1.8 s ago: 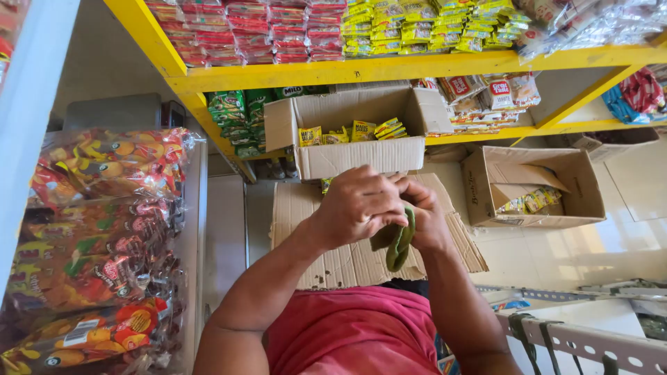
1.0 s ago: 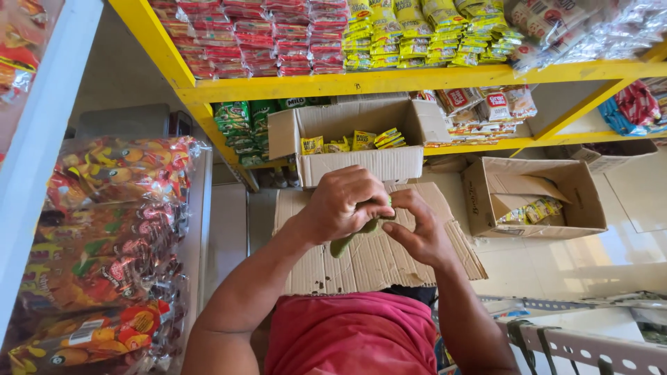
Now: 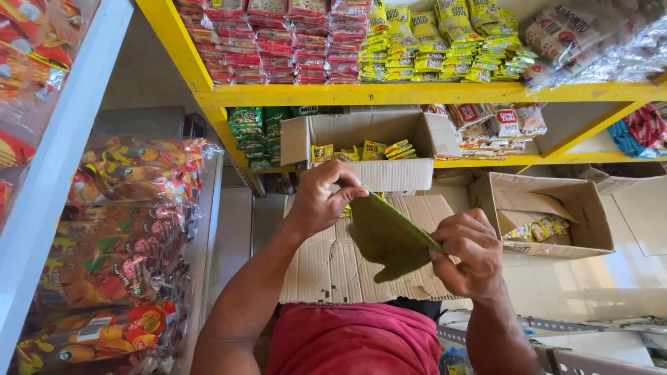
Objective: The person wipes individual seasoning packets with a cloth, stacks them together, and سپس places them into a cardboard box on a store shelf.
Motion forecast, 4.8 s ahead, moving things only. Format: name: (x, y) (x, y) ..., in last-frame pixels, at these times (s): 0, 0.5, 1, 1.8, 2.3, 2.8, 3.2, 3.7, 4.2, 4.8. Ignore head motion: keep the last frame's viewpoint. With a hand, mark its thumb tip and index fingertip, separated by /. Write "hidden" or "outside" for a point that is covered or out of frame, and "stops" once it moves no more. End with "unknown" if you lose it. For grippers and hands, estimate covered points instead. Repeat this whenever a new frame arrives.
green cloth: (388, 235) (373, 224) (369, 238) (386, 260) (404, 224) (399, 229) (386, 256) (373, 303) (380, 313) (378, 310)
left hand: (368, 191)/(359, 185) (369, 187)/(360, 187) (368, 205)/(360, 204) (371, 216)/(363, 209) (370, 207)/(358, 199) (376, 206)/(372, 199) (365, 287)/(364, 279) (350, 352)/(352, 344) (366, 254)/(367, 253) (368, 255)/(370, 254)
right hand: (424, 250)/(440, 260) (411, 241)/(410, 233) (410, 264)/(408, 256) (422, 285)/(437, 278) (454, 235)/(470, 224) (455, 217)/(455, 207) (444, 302)/(435, 298) (415, 362)/(409, 361) (410, 318)/(404, 313) (395, 262)/(393, 256)

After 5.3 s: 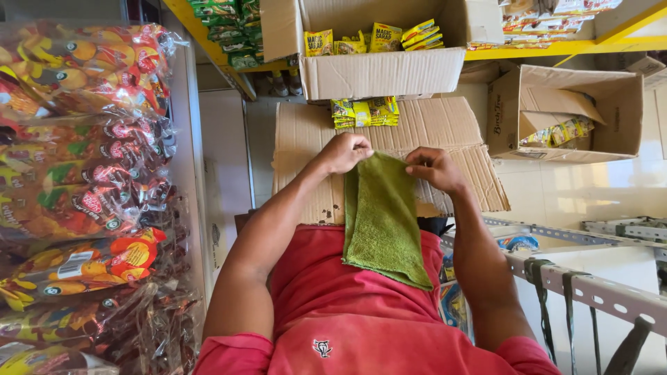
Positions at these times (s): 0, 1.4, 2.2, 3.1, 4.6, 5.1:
green cloth: (384, 219) (386, 188) (386, 190) (385, 191) (381, 190) (380, 184)
left hand: (371, 153)/(371, 154) (369, 137)/(369, 130) (358, 181)/(354, 190) (357, 222)/(344, 217) (347, 231)/(340, 233) (377, 177)/(368, 153)
right hand: (407, 174)/(406, 165) (423, 146)/(431, 129) (399, 189)/(403, 180) (374, 135)/(373, 133) (361, 136)/(365, 133) (385, 150)/(398, 125)

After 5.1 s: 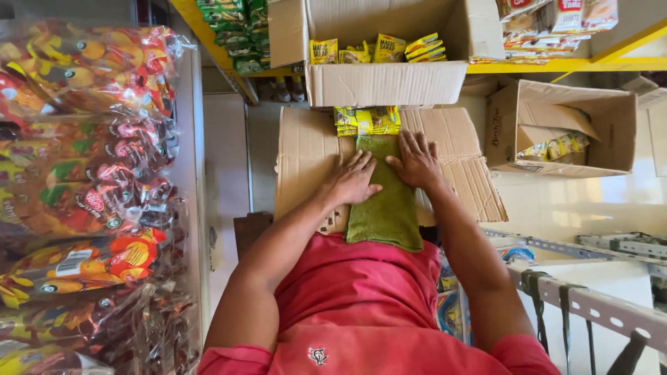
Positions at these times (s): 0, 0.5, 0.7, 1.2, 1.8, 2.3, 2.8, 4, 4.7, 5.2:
green cloth: (382, 193) (386, 188) (387, 191) (389, 191) (390, 195) (388, 198) (388, 191) (398, 162) (398, 149) (397, 150)
left hand: (379, 186)/(372, 161) (410, 248)/(417, 227) (407, 259)/(411, 247) (410, 258)/(418, 242) (352, 248)/(360, 241) (351, 238)/(350, 236) (381, 248)/(388, 222) (375, 131)/(376, 129) (385, 154)/(383, 158) (369, 173)/(371, 174)
right hand: (388, 159)/(401, 135) (412, 149)/(416, 144) (419, 144)/(423, 142) (408, 171)/(412, 152) (424, 249)/(412, 238) (421, 254)/(418, 246) (416, 230)/(415, 227) (433, 146)/(436, 148) (433, 139)/(438, 131) (416, 179)/(415, 174)

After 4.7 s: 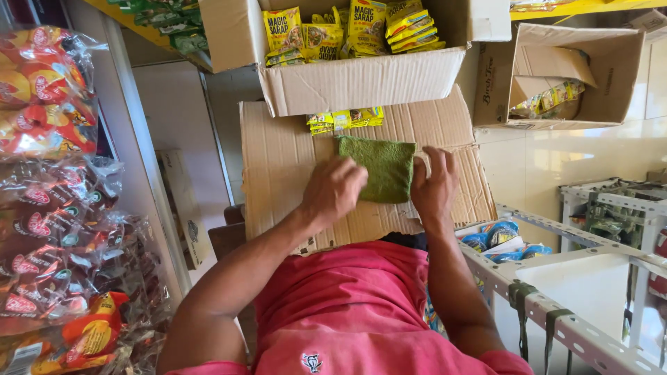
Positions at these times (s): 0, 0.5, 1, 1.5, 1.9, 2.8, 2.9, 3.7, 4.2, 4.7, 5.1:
green cloth: (378, 170) (378, 168) (376, 174) (383, 166) (380, 162) (401, 169) (407, 171) (410, 168) (420, 151) (410, 158) (406, 160)
left hand: (364, 178)/(361, 180) (347, 194)/(349, 194) (356, 209)/(356, 198) (354, 163)/(361, 160) (356, 143)/(354, 143) (403, 167)/(404, 139) (397, 173)/(403, 149) (398, 145)/(408, 150) (423, 184)/(415, 158) (397, 162)/(392, 159) (387, 161)/(374, 126)
right hand: (417, 157)/(423, 148) (399, 202)/(398, 195) (405, 197)/(403, 193) (415, 166)/(412, 158) (409, 151)/(413, 145) (405, 171)/(415, 161) (412, 174)/(422, 158) (451, 147)/(409, 150) (436, 158)/(423, 146) (438, 157)/(427, 154) (428, 173)/(450, 142)

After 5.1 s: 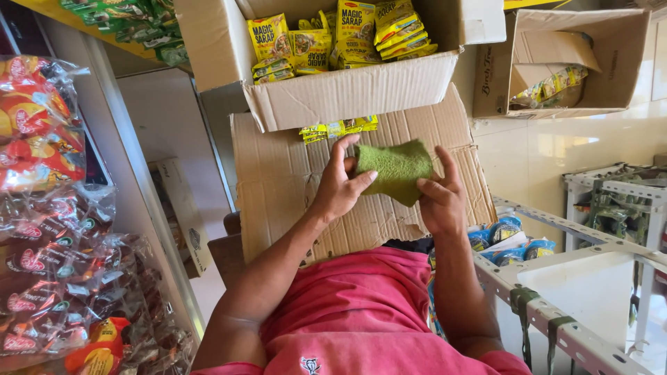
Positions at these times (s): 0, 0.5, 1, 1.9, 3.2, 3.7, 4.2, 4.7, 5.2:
green cloth: (395, 171) (395, 168) (391, 177) (407, 166) (430, 160) (397, 156) (390, 155) (419, 151) (399, 187)
bundle of yellow seasoning packets: (339, 128) (339, 128) (339, 128) (339, 128) (367, 165) (372, 176) (369, 177) (375, 174) (375, 176)
left hand: (375, 175)/(361, 138) (367, 180)/(364, 170) (369, 172)/(357, 160) (365, 169)/(354, 156) (359, 151)/(370, 150) (375, 174)/(378, 168) (370, 174)/(377, 168) (383, 192)/(383, 164) (375, 198)/(378, 165)
right hand: (418, 183)/(440, 149) (414, 184)/(421, 164) (427, 161)/(427, 150) (423, 155)/(406, 140) (423, 172)/(437, 153) (391, 172)/(398, 148) (386, 169)/(390, 152) (409, 172)/(413, 163) (399, 204)/(395, 182)

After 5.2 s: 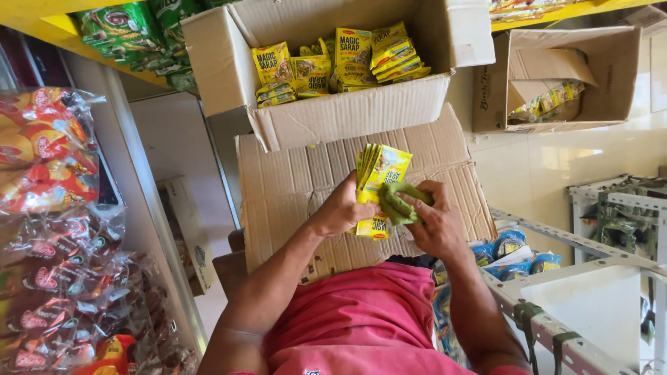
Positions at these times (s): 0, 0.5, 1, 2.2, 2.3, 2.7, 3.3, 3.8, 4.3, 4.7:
green cloth: (401, 202) (390, 197) (401, 174) (385, 205) (390, 195) (384, 193) (408, 186) (391, 199) (374, 206) (387, 206)
bundle of yellow seasoning packets: (377, 192) (378, 184) (377, 192) (377, 190) (379, 191) (372, 190) (374, 184) (363, 189) (367, 194) (367, 201)
left hand: (378, 213)/(381, 181) (373, 207)/(372, 174) (380, 213)/(379, 184) (367, 187)/(376, 175) (370, 192)/(381, 176) (365, 188)/(369, 183) (365, 180)/(369, 164) (357, 185)/(362, 163) (352, 177)/(373, 188) (355, 183)/(377, 193)
right hand: (402, 219)/(397, 197) (392, 214)/(386, 192) (404, 185)/(397, 164) (390, 214)/(382, 198) (405, 202)/(389, 182) (393, 200)/(383, 180) (409, 185)/(399, 184) (393, 210)/(392, 202) (379, 215)/(372, 197) (400, 212)/(384, 195)

